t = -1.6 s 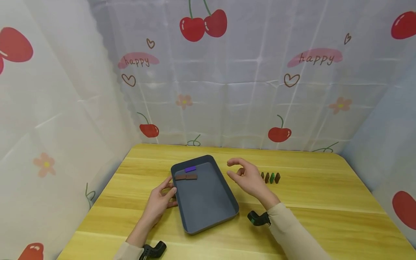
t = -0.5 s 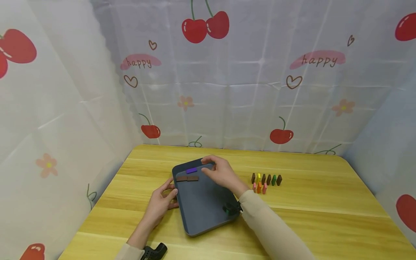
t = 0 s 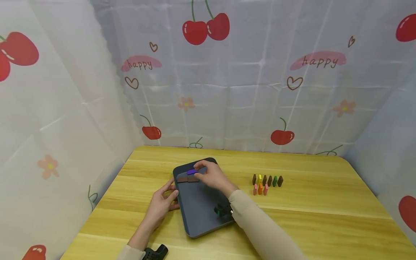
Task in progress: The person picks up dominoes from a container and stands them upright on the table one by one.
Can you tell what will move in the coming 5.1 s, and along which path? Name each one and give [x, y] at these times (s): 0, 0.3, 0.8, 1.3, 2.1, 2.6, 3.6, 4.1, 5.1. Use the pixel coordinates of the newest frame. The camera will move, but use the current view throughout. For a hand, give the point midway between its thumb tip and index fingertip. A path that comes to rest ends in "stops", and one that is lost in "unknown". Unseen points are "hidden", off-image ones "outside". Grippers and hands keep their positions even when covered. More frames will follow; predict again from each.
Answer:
brown domino: [193, 180] [193, 180] [192, 179] [194, 179] [195, 180] [196, 180] [194, 180] [194, 179] [201, 174]
right hand: [196, 171] [193, 174] [193, 178] [194, 179] [195, 180] [196, 181] [195, 180] [194, 179] [201, 175]

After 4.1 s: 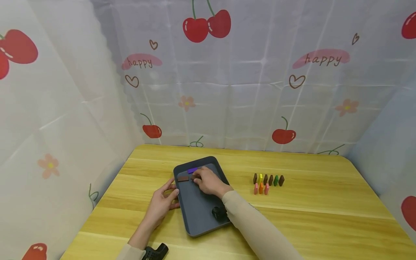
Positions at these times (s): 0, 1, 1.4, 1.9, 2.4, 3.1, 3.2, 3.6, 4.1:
brown domino: [194, 178] [201, 173] [207, 173] [219, 177] [231, 182] [245, 192] [247, 193] [259, 196] [271, 192]
right hand: [195, 178] [202, 175] [208, 175] [218, 177] [230, 183] [244, 191] [247, 192] [259, 194] [270, 189]

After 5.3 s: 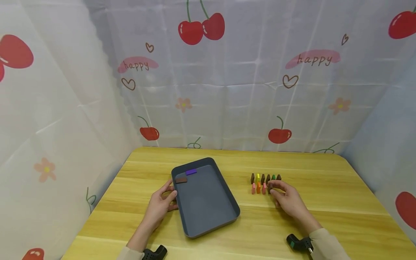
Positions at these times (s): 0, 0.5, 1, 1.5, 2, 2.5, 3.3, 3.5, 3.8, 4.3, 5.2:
right hand: [271, 186] [271, 187] [271, 187] [271, 187] [271, 186] [272, 184] [267, 179] [262, 178] [251, 176] [230, 171] [197, 172]

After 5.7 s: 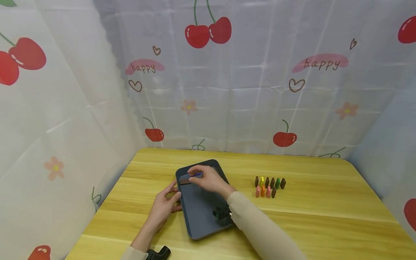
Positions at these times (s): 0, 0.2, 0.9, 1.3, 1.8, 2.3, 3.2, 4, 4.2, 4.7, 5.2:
brown domino: [185, 182] [185, 182] [185, 182] [185, 181] [185, 181] [185, 182] [187, 181] [198, 176] [199, 176] [205, 176] [219, 178]
right hand: [190, 176] [189, 177] [186, 179] [185, 179] [185, 181] [186, 183] [187, 183] [197, 178] [199, 178] [205, 178] [219, 179]

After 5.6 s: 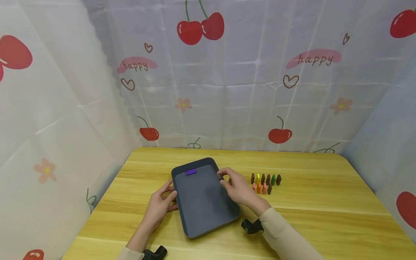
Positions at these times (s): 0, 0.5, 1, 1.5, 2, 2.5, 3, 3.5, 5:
brown domino: [220, 177] [232, 179] [247, 179] [262, 179] [275, 181] [277, 184] [275, 188] [275, 189] hidden
right hand: [220, 178] [232, 181] [247, 180] [262, 178] [275, 178] [277, 183] [277, 187] [277, 188] [262, 182]

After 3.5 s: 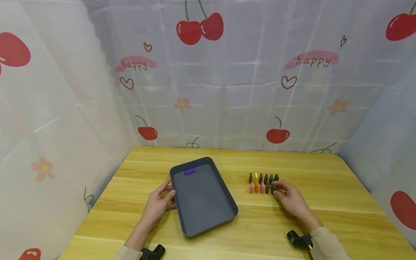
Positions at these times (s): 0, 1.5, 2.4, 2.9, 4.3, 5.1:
right hand: [275, 187] [260, 182] [228, 173] [213, 170] [191, 172] [192, 174]

